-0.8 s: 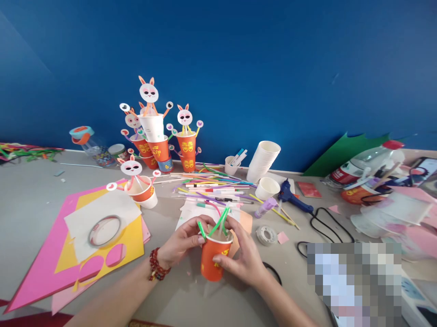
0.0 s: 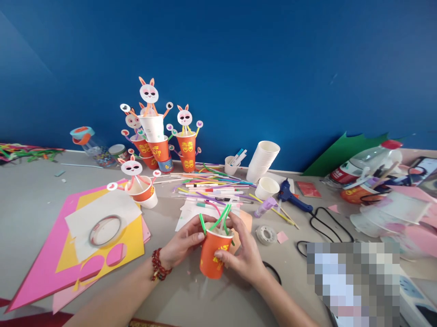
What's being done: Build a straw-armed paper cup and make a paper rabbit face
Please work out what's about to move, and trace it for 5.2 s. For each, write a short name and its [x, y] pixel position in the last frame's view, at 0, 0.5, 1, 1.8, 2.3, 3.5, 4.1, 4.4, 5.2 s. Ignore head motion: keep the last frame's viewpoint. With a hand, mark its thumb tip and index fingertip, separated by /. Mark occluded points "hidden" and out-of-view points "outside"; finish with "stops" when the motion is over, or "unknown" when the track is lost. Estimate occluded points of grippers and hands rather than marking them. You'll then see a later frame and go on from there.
orange paper cup with green straws: [214, 253] [215, 253] [217, 254] [204, 245] [203, 252] [210, 243] [210, 236] [209, 236] [214, 241]
left hand: [205, 235]/[214, 221] [205, 231]/[214, 220] [204, 231]/[210, 225] [200, 228]/[211, 215] [200, 236]/[212, 214] [216, 254]/[219, 257] [210, 246]/[217, 251] [211, 247]/[218, 253] [216, 256]/[229, 261]
right hand: [217, 253]/[227, 212] [217, 252]/[228, 212] [216, 254]/[227, 213] [223, 252]/[221, 220] [221, 241]/[223, 245] [222, 243]/[227, 249] [218, 250]/[222, 261] [220, 251]/[223, 261] [224, 245]/[227, 259]

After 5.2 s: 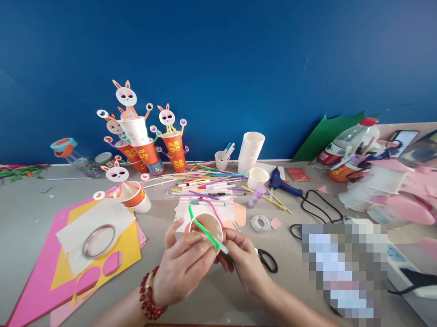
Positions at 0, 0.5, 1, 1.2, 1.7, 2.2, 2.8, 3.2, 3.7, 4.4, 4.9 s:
orange paper cup with green straws: [205, 236] [204, 239] [203, 243] [203, 240] [204, 237] [205, 235] [205, 230] [205, 232] [204, 230] [203, 228] [202, 225]
left hand: [208, 250]/[220, 253] [201, 244]/[205, 247] [202, 247]/[205, 249] [201, 249]/[206, 251] [201, 250]/[208, 252] [201, 252]/[212, 254] [198, 253]/[213, 254] [207, 245]/[208, 243] [202, 243]/[208, 244] [198, 241]/[205, 248] [200, 239]/[203, 248]
right hand: [215, 238]/[220, 252] [223, 247]/[216, 247] [218, 255]/[210, 250] [220, 256]/[210, 251] [219, 251]/[213, 250] [218, 251]/[213, 244] [218, 250]/[211, 244] [214, 249]/[211, 245] [213, 252]/[210, 246] [237, 240]/[234, 221] [285, 189]/[280, 182]

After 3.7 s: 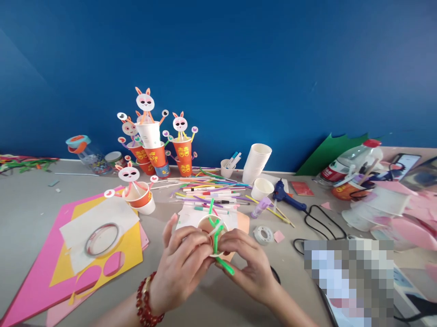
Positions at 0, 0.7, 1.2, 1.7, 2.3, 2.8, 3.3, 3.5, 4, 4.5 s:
orange paper cup with green straws: [212, 236] [210, 234] [210, 231] [207, 230] [209, 226] [210, 223] [214, 223] stops
blue hot glue gun: [284, 195] [284, 195] [283, 193] [284, 194] [323, 180] [290, 254] [276, 254] [277, 255] [275, 253] [278, 255]
left hand: [209, 249]/[215, 251] [205, 247]/[212, 255] [208, 245]/[210, 255] [207, 241]/[210, 249] [206, 240]/[210, 248] [210, 236]/[213, 243] [215, 238]/[218, 244] stops
right hand: [219, 259]/[217, 252] [245, 249]/[242, 229] [288, 202]/[283, 194] [288, 199]/[285, 192] [313, 185]/[312, 187] [284, 265]/[284, 260] [271, 266]/[280, 263] [270, 265]/[281, 263] stops

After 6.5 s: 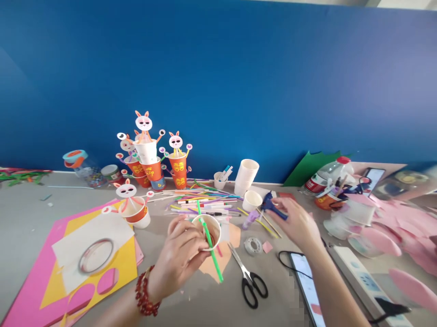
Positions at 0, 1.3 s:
left hand: [208, 246]/[210, 253] [213, 253]/[215, 258]
right hand: [269, 212]/[270, 205] [220, 256]/[217, 254]

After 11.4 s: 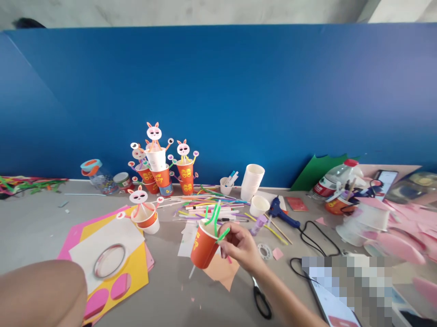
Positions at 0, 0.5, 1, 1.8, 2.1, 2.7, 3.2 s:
right hand: [217, 239]/[222, 237] [216, 241]/[222, 236] [220, 238]/[225, 236] [219, 247]/[223, 246] [219, 248]/[223, 246] [217, 245]/[221, 245] [215, 248]/[218, 246]

